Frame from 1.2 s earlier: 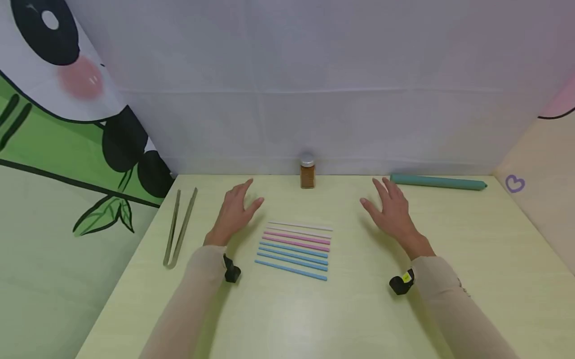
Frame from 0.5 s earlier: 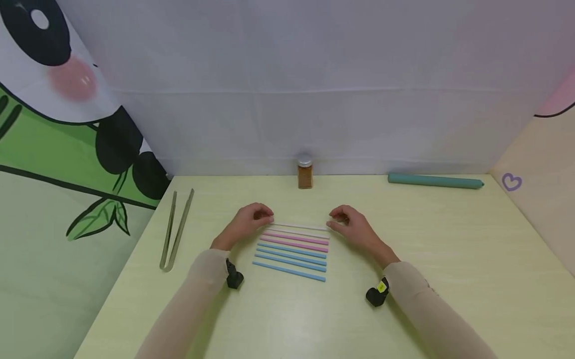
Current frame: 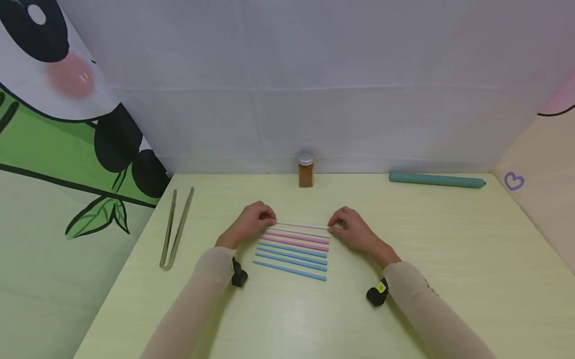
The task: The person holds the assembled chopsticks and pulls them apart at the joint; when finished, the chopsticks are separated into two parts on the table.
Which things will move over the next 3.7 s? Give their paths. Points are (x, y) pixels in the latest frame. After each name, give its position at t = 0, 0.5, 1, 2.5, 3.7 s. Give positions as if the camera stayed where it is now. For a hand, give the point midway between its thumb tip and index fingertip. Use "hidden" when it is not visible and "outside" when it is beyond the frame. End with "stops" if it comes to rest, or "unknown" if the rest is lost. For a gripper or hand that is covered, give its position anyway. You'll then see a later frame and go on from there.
thin white chopstick half: (285, 224) (289, 214) (296, 217) hidden (342, 210)
thin white chopstick half: (315, 227) (317, 216) (323, 218) hidden (383, 213)
left hand: (267, 221) (275, 213) (295, 220) unknown
right hand: (321, 228) (316, 217) (308, 220) unknown

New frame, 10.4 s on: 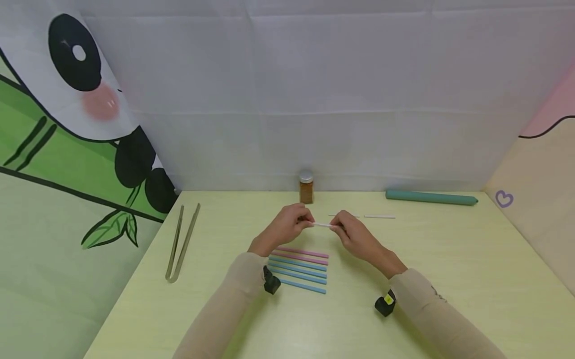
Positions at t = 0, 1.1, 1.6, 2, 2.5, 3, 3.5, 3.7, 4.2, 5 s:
thin pale pink chopstick half: (313, 224) (238, 211) (275, 210) (318, 218) (341, 221) (344, 221) (347, 221) (348, 222) (350, 223) (344, 224)
thin pale pink chopstick half: (331, 226) (411, 215) (410, 226) (389, 226) (381, 224) stops
left hand: (305, 224) (236, 211) (272, 211) (310, 217) (329, 220) (333, 221) (337, 222) (338, 222) (339, 221) (317, 220)
right hand: (323, 226) (398, 216) (403, 226) (384, 226) (374, 222) (373, 223) (372, 222) (371, 222) (372, 221) (361, 219)

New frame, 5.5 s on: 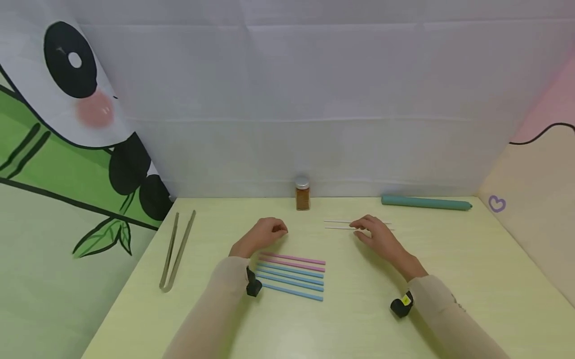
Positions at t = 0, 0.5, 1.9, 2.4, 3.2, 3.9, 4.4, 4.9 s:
pink chopstick half: (277, 255) (277, 255) (290, 248) (297, 250) hidden (298, 234) (325, 235) (337, 238)
pink chopstick half: (309, 260) (309, 260) (315, 249) (316, 251) (327, 245) (358, 239) (375, 234) (378, 237)
left hand: (279, 232) (268, 247) (280, 249) (291, 250) unknown
right hand: (344, 230) (321, 248) (309, 251) (305, 252) (319, 246) (347, 239) (366, 235) (370, 237)

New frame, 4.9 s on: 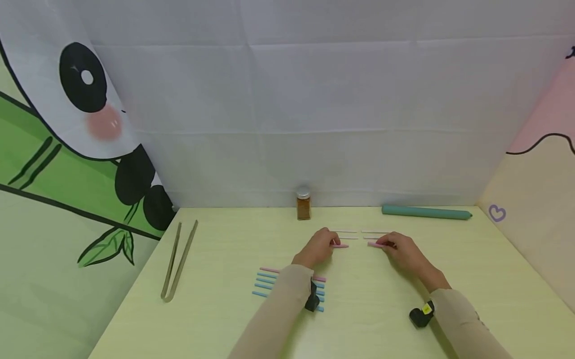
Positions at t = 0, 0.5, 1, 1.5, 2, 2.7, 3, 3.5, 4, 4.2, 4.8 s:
pink chopstick half: (270, 270) (270, 270) (270, 270) (270, 270) (270, 270) (270, 270) (270, 270) (270, 270) (280, 270) (280, 270) (289, 261)
pink chopstick half: (318, 279) (318, 279) (318, 279) (318, 279) (318, 279) (318, 279) (318, 279) (318, 279) (309, 275) (309, 275) (312, 263)
left hand: (327, 245) (331, 244) (335, 244) (337, 243) (337, 242) (311, 238) (288, 243) (273, 264) (273, 268) (273, 268) (289, 262)
right hand: (370, 245) (369, 247) (370, 246) (371, 245) (370, 245) (354, 241) (341, 248) (318, 267) (315, 277) (314, 276) (304, 264)

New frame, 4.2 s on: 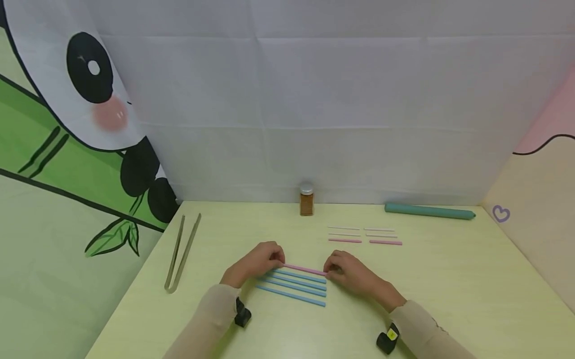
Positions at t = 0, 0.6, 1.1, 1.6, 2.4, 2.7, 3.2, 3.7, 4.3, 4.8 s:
pink chopstick half: (287, 265) (299, 257) (306, 251) (306, 248) (257, 233) (275, 234) (329, 242) (348, 247) stops
pink chopstick half: (314, 271) (317, 259) (322, 253) (322, 250) (371, 240) (377, 242) (387, 244) (382, 249) stops
left hand: (276, 262) (292, 257) (299, 252) (300, 249) (255, 234) (270, 235) (319, 241) (337, 245) stops
right hand: (317, 272) (307, 260) (310, 254) (312, 252) (357, 242) (367, 244) (382, 245) (375, 249) stops

